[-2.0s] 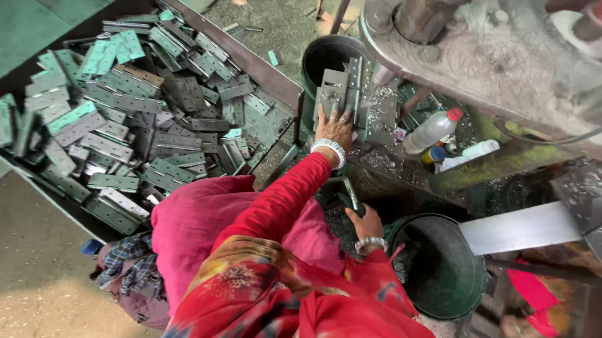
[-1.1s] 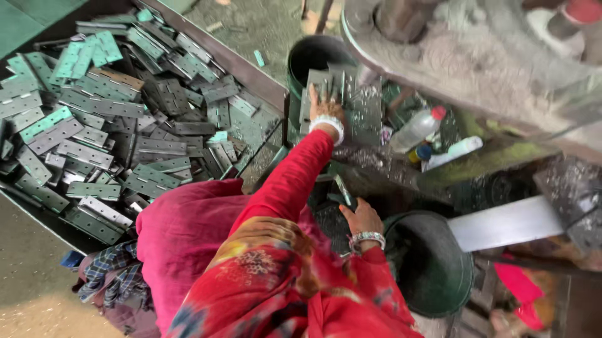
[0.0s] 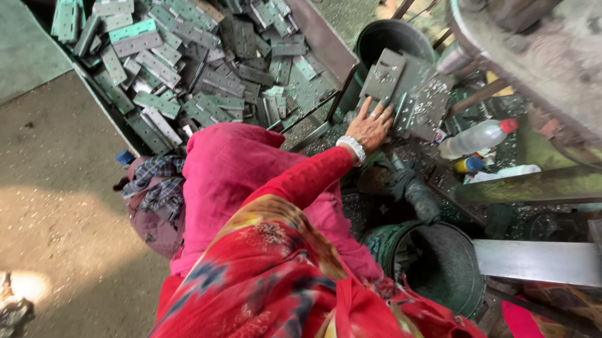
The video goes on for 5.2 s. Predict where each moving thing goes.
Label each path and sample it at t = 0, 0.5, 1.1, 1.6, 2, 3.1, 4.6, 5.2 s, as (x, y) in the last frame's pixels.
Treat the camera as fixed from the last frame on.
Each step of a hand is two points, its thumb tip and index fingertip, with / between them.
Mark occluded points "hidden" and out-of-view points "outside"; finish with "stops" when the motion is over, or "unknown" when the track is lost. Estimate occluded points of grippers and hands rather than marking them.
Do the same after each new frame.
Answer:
metal lever with cloth-wrapped handle: (419, 195) (419, 195) (419, 195) (416, 179) (400, 184) (386, 199) stops
steel hinge: (397, 108) (408, 110) (412, 103) (418, 104) (413, 94) (411, 102) (416, 86) (421, 78)
left hand: (387, 137)/(391, 118) (390, 129)/(399, 112) (409, 114)/(411, 101) (408, 127)/(404, 123) (416, 122)/(410, 105) (401, 130)/(403, 119) (408, 107)/(411, 96) (414, 101)/(418, 91)
right hand: (356, 206)/(373, 181) (348, 207)/(365, 185) (354, 198)/(373, 175) (398, 191)/(427, 171) (389, 197)/(419, 182) (371, 200)/(391, 200) (379, 202)/(406, 200) (377, 198)/(405, 195)

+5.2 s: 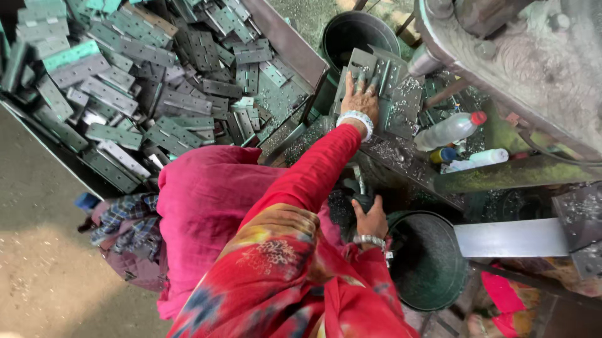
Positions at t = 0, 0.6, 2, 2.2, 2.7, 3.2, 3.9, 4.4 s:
metal lever with cloth-wrapped handle: (363, 200) (363, 196) (379, 170) (383, 173) (373, 178) (358, 191) (353, 198) (358, 193)
steel hinge: (274, 72) (274, 72) (348, 100) (373, 115) (376, 121) (378, 106) (381, 80) hidden
left hand: (375, 102)/(376, 91) (380, 100)/(380, 88) (339, 103)/(339, 85) (363, 117)/(364, 103) (371, 134)/(366, 121) (372, 121)/(365, 105) (364, 124)/(364, 114) (365, 115)/(363, 102)
right hand: (353, 200)/(378, 192) (352, 201)/(373, 196) (380, 168)/(393, 165) (377, 172)/(394, 166) (366, 177)/(390, 162) (346, 201)/(374, 188) (343, 201)/(367, 192) (349, 200)/(373, 188)

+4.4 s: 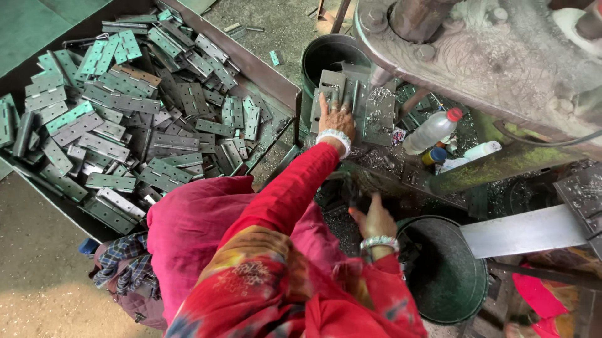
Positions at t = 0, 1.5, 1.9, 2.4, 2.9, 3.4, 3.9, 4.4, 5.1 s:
metal lever with cloth-wrapped handle: (359, 201) (362, 190) (359, 208) (358, 208) (360, 196) (360, 198) (358, 205) (367, 202) (389, 211)
steel hinge: (251, 119) (251, 119) (251, 119) (251, 119) (251, 119) (251, 119) (251, 116) (265, 117) (335, 169)
left hand: (351, 125)/(348, 113) (354, 136)/(346, 130) (355, 134)/(352, 121) (351, 137)/(349, 130) (354, 130)/(348, 121) (357, 119)/(351, 109) (282, 133)/(271, 122) (274, 127)/(267, 121) (329, 157)/(327, 149)
right hand: (352, 209)/(374, 194) (360, 200)/(375, 182) (352, 216)/(372, 200) (349, 211)/(370, 196) (352, 209)/(374, 198) (351, 210)/(374, 197) (352, 217)/(372, 205) (356, 214)/(377, 198) (345, 170)/(341, 160)

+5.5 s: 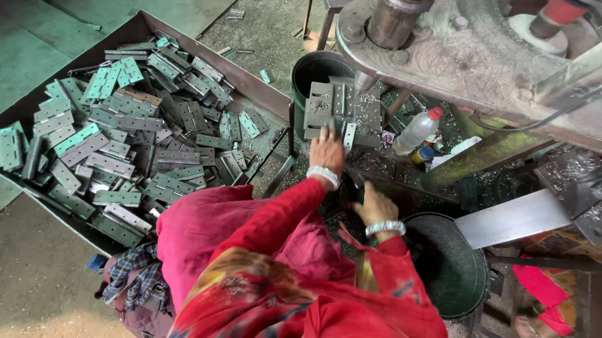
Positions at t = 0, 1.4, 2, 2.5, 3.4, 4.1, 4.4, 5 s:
metal lever with cloth-wrapped handle: (357, 191) (352, 204) (353, 203) (355, 187) (350, 204) (358, 194) (352, 207) (357, 196)
steel hinge: (344, 137) (338, 96) (337, 98) hidden hidden hidden hidden hidden
left hand: (346, 150)/(333, 143) (345, 123)/(340, 115) (344, 120)/(338, 110) (361, 118)/(361, 108) (353, 138)/(341, 125) (345, 136)/(341, 129) (348, 136)/(342, 127) (347, 122)/(342, 114)
right hand: (350, 204)/(367, 183) (345, 206)/(365, 191) (346, 212)/(365, 200) (351, 200)/(368, 182) (345, 211)/(364, 194) (350, 208)/(368, 195) stops

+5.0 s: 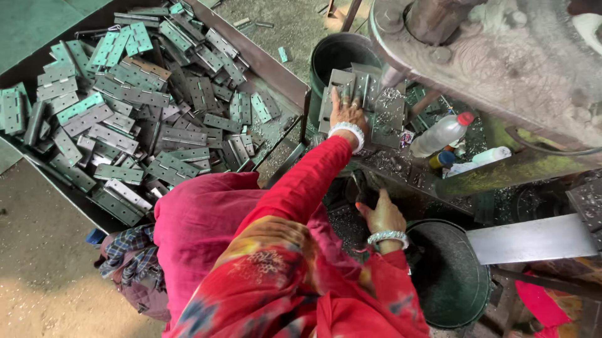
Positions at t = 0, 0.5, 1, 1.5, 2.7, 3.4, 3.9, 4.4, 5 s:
metal lever with cloth-wrapped handle: (367, 196) (375, 193) (373, 177) (372, 180) (368, 183) (364, 204) (363, 205) (363, 203) (365, 197)
steel hinge: (265, 106) (265, 106) (264, 98) (253, 109) (368, 123) (368, 117) (365, 100) (365, 91) hidden
left hand: (365, 119)/(359, 110) (307, 141)/(304, 130) (272, 119)/(272, 103) (273, 122)/(270, 112) (364, 141)/(358, 129) (364, 138)/(358, 125) (360, 142)/(359, 128) (361, 140)/(354, 126) (358, 126)/(355, 111)
right hand: (356, 211)/(378, 200) (374, 195)/(392, 184) (378, 174)/(390, 169) (375, 173)/(387, 171) (362, 199)/(386, 177) (356, 213)/(375, 202) stops

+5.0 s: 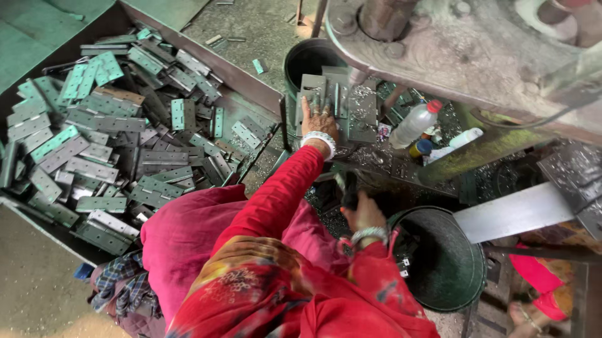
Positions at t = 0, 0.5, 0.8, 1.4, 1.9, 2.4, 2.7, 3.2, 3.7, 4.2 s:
metal lever with cloth-wrapped handle: (351, 194) (345, 208) (344, 197) (349, 181) (346, 182) (345, 203) (350, 189) (351, 197) (348, 209) (349, 179)
left hand: (333, 127)/(330, 113) (335, 122)/(328, 106) (330, 131)/(318, 124) (339, 124)/(338, 120) (333, 132)/(332, 110) (338, 134)/(330, 122) (338, 136)/(332, 124) (339, 125)/(333, 117) (338, 119)/(335, 108) (257, 142)/(237, 123)
right hand: (342, 211)/(357, 198) (338, 212)/(357, 199) (341, 214)/(357, 196) (343, 199)/(359, 180) (343, 203)/(357, 179) (337, 214)/(354, 202) (342, 212)/(356, 198) (344, 212)/(361, 203) (340, 212)/(359, 200) (346, 187)/(364, 177)

